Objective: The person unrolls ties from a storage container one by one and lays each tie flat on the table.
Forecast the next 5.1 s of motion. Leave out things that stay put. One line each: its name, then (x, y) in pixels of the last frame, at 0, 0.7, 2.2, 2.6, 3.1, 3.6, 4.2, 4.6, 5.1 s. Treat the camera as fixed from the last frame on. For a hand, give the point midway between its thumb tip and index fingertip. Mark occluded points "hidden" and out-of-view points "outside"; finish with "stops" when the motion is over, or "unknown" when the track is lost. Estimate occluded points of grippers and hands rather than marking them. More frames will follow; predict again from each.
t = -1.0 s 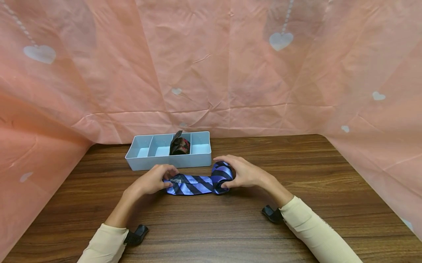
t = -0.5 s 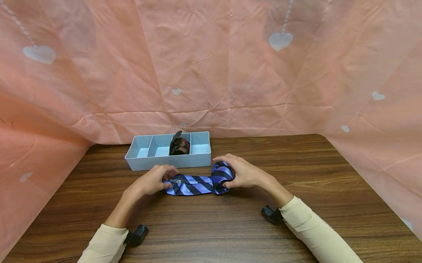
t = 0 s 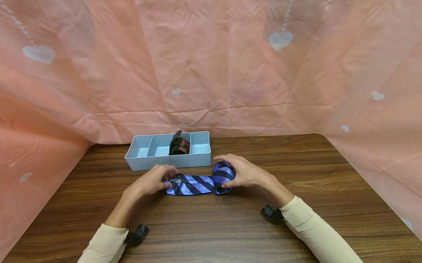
blue and navy striped tie: (202, 185) (205, 184) (205, 185) (206, 184) (207, 184) (208, 184) (210, 184) (212, 185) (213, 184)
right hand: (221, 172) (232, 173) (228, 175) (231, 173) (234, 173) (238, 172) (245, 172) stops

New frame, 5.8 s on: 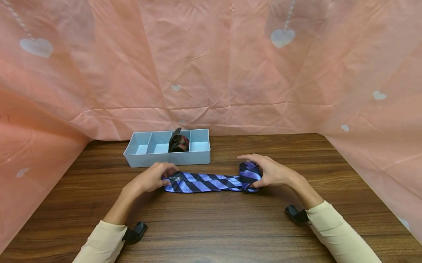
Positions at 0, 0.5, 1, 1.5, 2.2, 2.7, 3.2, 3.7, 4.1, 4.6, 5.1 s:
blue and navy striped tie: (213, 183) (213, 182) (214, 182) (214, 182) (216, 182) (218, 183) (218, 183) (218, 183) (218, 183) (217, 183) (201, 180)
left hand: (179, 177) (178, 177) (178, 177) (179, 177) (178, 177) (178, 177) (178, 177) (178, 177) (178, 177) (178, 177) (161, 172)
right hand: (248, 172) (249, 171) (250, 170) (251, 170) (257, 168) (263, 169) (263, 170) (263, 170) (262, 170) (263, 169) (252, 166)

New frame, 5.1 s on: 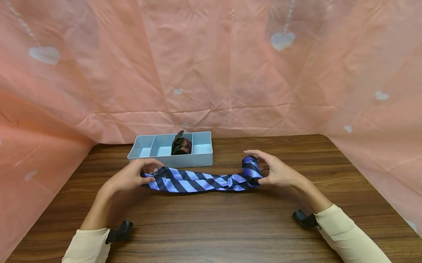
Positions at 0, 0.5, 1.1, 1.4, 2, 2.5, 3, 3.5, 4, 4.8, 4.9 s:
blue and navy striped tie: (203, 182) (179, 181) (160, 182) (156, 184) (159, 185) (160, 185) (162, 185) (166, 184) stops
left hand: (164, 174) (141, 171) (120, 170) (118, 171) (119, 176) (121, 178) stops
right hand: (254, 167) (232, 169) (213, 171) (208, 173) (206, 175) (204, 174) (209, 174) (216, 172) (222, 171) (218, 176) (218, 176)

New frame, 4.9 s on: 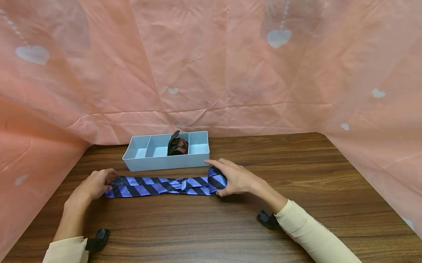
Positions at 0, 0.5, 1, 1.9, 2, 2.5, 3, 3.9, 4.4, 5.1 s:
blue and navy striped tie: (166, 186) (167, 185) (168, 186) (171, 185) stops
right hand: (215, 177) (217, 177) (219, 175) (229, 172) (230, 173) (229, 176) (225, 177) (228, 176) (229, 175) (234, 172)

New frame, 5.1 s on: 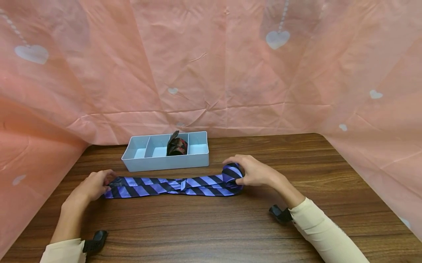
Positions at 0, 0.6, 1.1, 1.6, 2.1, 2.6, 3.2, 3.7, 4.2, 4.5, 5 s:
blue and navy striped tie: (173, 186) (176, 186) (177, 186) (179, 186) (181, 186) (183, 186) stops
right hand: (234, 172) (240, 170) (243, 169) (248, 171) (249, 174) stops

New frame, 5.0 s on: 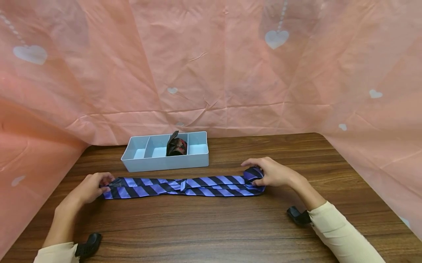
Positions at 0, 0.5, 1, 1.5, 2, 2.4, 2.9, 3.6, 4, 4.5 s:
right hand: (250, 175) (254, 173) (255, 172) (258, 174) (259, 175) (259, 175) (261, 174) (264, 174) (266, 175) (265, 177)

